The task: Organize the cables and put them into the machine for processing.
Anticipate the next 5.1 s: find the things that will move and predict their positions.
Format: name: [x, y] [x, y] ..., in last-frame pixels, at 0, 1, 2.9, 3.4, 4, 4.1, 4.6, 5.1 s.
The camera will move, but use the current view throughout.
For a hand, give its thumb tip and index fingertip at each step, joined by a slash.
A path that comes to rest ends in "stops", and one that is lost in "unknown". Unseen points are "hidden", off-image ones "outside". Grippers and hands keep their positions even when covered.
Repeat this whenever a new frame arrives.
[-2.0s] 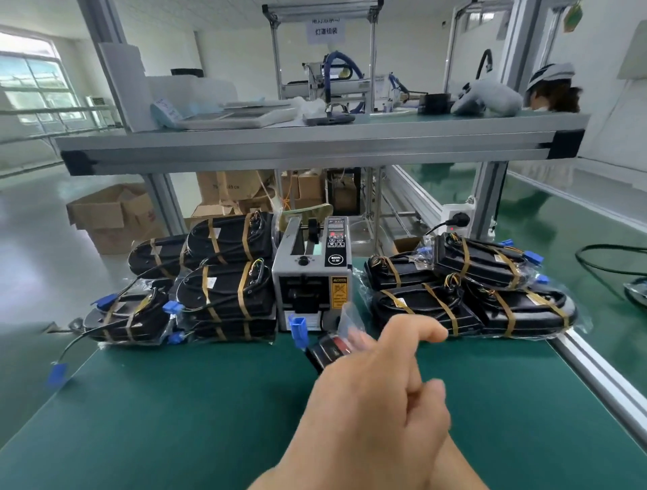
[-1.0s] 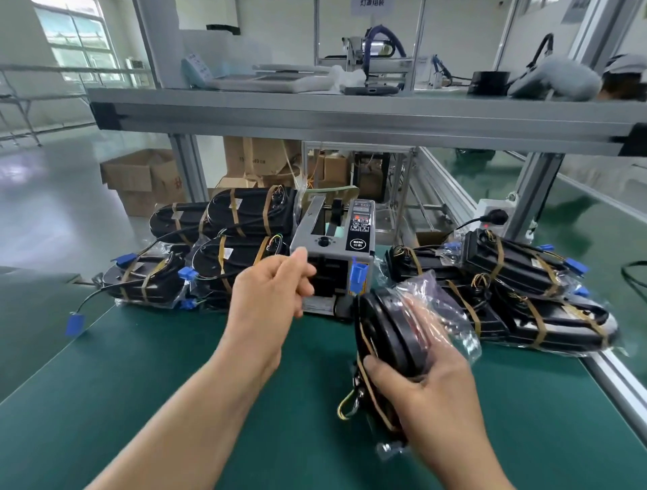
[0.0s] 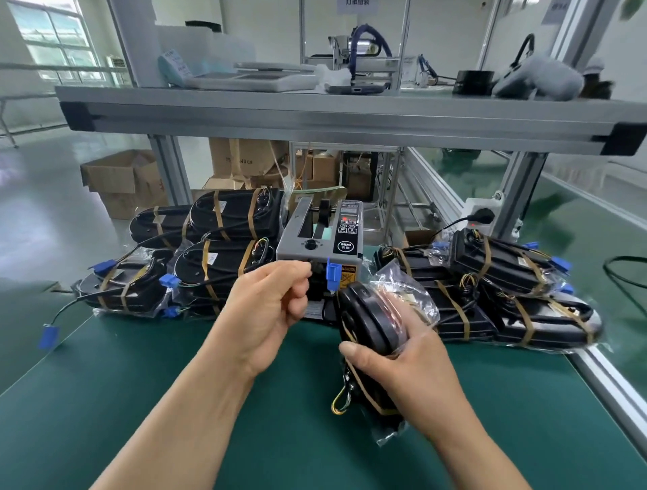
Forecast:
black lamp unit with taped cable and blue connector: [376, 352] [373, 354] [374, 357] [380, 358] [381, 365] stops
left hand: [310, 267]/[303, 279] [367, 300]/[353, 309] [374, 433]/[360, 403] [360, 442]/[368, 419] [305, 279]/[308, 288] [306, 275]/[306, 283] [317, 280]/[311, 286] [384, 366]/[372, 374]
right hand: [338, 353]/[353, 301] [346, 362]/[353, 306] [344, 421]/[381, 338] [350, 423]/[387, 341] [358, 405]/[395, 339] [358, 404]/[394, 339] [355, 413]/[392, 344] [356, 415]/[392, 343]

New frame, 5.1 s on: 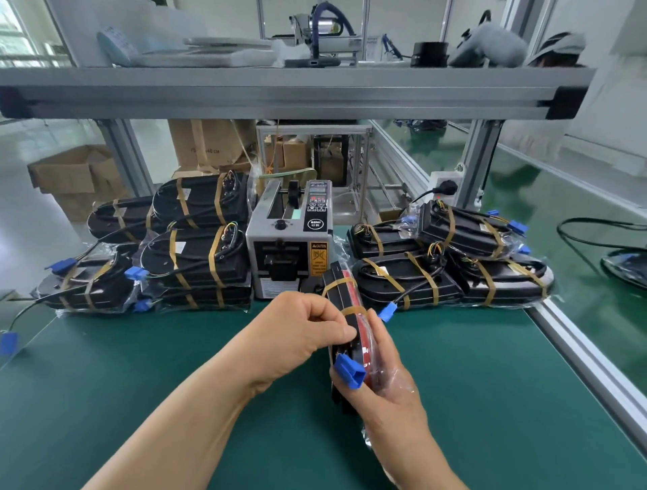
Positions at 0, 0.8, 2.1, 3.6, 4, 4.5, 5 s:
black lamp unit with taped cable and blue connector: [351, 333] [352, 332] [349, 375] stops
left hand: [356, 331]/[346, 339] [358, 325]/[346, 330] [361, 369]/[341, 364] [344, 285]/[333, 291] [346, 285]/[336, 293] [345, 285]/[335, 286] [352, 292]/[343, 290]
right hand: [333, 379]/[364, 310] [329, 375]/[358, 313] [324, 318]/[345, 279] [327, 319]/[327, 298] [328, 317]/[331, 289] [330, 319]/[328, 309] [332, 318]/[327, 292]

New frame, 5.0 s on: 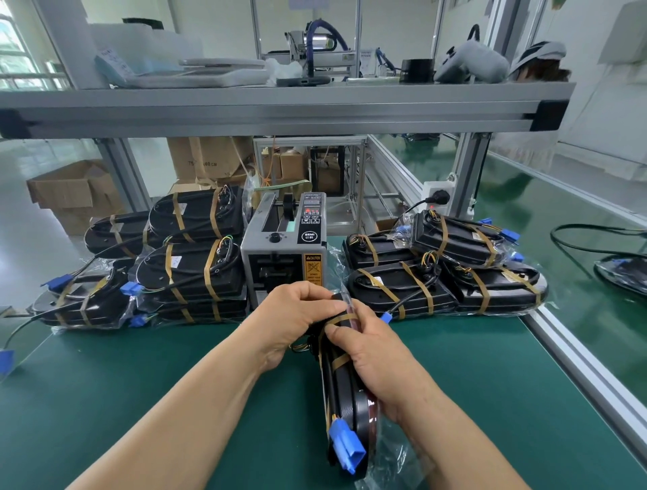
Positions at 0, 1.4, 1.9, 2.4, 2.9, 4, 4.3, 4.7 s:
black lamp unit with taped cable and blue connector: [348, 384] [355, 356] [353, 353] [346, 348] [344, 356] [340, 357] [341, 361] [337, 363]
left hand: [346, 304]/[337, 301] [270, 275]/[282, 287] [275, 266]/[276, 272] [318, 264]/[305, 275] [349, 300]/[342, 304] [338, 287]/[329, 289] [352, 301]/[327, 294] [340, 310]/[320, 299]
right hand: [325, 330]/[322, 304] [386, 287]/[346, 303] [385, 290]/[360, 267] [379, 289]/[347, 285] [380, 291]/[344, 277] [373, 289]/[334, 291] [368, 281]/[326, 287] [371, 295]/[322, 296]

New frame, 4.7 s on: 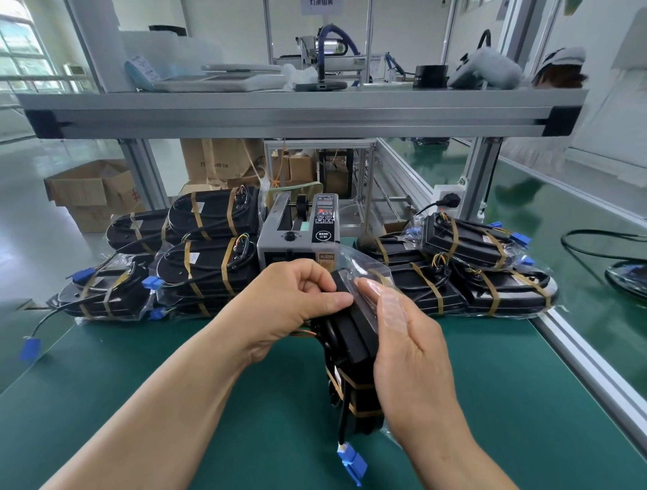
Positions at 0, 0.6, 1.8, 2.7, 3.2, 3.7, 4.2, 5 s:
black lamp unit with taped cable and blue connector: [354, 354] [347, 327] [350, 358] [358, 358] [367, 374] stops
left hand: [356, 304]/[336, 294] [351, 319]/[339, 275] [375, 408]/[359, 364] [290, 264]/[286, 268] [378, 359]/[374, 369] [378, 357]/[364, 365] [375, 354]/[359, 365] [385, 369]/[358, 347]
right hand: [388, 289]/[342, 289] [369, 324]/[353, 286] [371, 365]/[366, 341] [402, 353]/[386, 331] [390, 353]/[369, 340] stops

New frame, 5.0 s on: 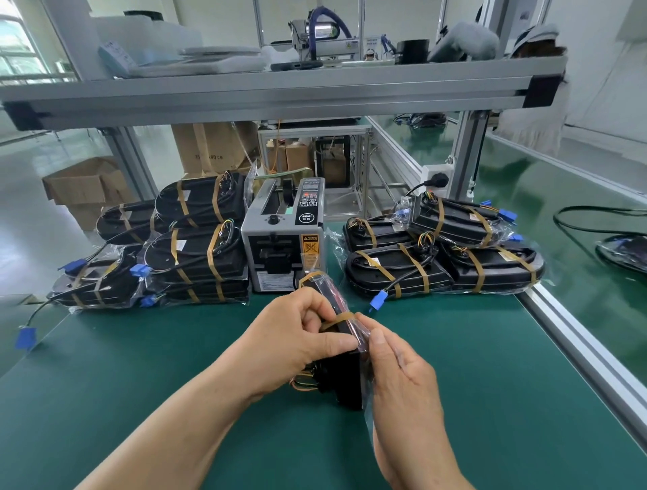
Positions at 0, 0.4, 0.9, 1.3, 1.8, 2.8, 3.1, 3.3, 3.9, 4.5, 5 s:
black lamp unit with taped cable and blue connector: [341, 349] [338, 346] [334, 343] [327, 336] [336, 337] stops
left hand: [359, 342]/[335, 322] [348, 344]/[334, 323] [341, 345]/[316, 328] [339, 344]/[313, 328] [269, 260]/[278, 266] [325, 270]/[316, 277] [327, 273]/[320, 279] [327, 275]/[319, 280] [331, 275]/[320, 276] [331, 282]/[320, 274] [331, 285]/[313, 271]
right hand: [368, 330]/[346, 313] [363, 336]/[347, 319] [305, 293]/[323, 272] [320, 266]/[328, 276] [340, 263]/[340, 278] [335, 263]/[337, 282] [335, 263]/[337, 280] [336, 263]/[337, 280] [334, 263]/[336, 278] [336, 263]/[336, 280] [333, 264]/[336, 273]

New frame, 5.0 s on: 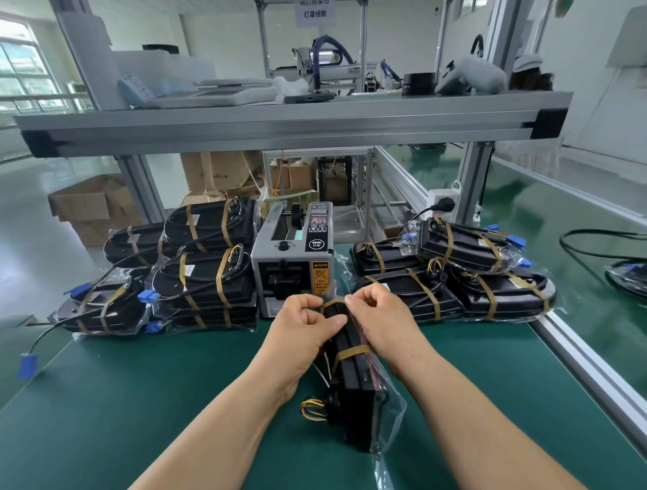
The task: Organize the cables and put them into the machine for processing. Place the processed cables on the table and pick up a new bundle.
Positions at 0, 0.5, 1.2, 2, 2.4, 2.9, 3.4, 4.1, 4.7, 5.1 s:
black lamp unit with taped cable and blue connector: [354, 376] [365, 381] [289, 426] [71, 374] [61, 370] [106, 344] stops
black lamp unit with taped cable and blue connector: [464, 245] [464, 245] [464, 245] [464, 245] [464, 245] [464, 245] [464, 245] [449, 250] [443, 252] [367, 318]
left hand: [343, 315]/[325, 300] [349, 347]/[346, 327] [235, 388]/[249, 366] [5, 369]/[21, 360] outside/[9, 362] [48, 320]/[41, 315] [373, 265]/[379, 263] [455, 221]/[416, 234] [440, 234]/[432, 244] [363, 355]/[355, 358]
right hand: [345, 293]/[347, 302] [325, 323]/[339, 312] [290, 388]/[256, 341] [100, 385]/[121, 367] [86, 384]/[126, 346] [214, 337]/[218, 320] [370, 286]/[365, 276] [465, 265]/[488, 237] [498, 244]/[530, 241] [404, 287]/[411, 273]

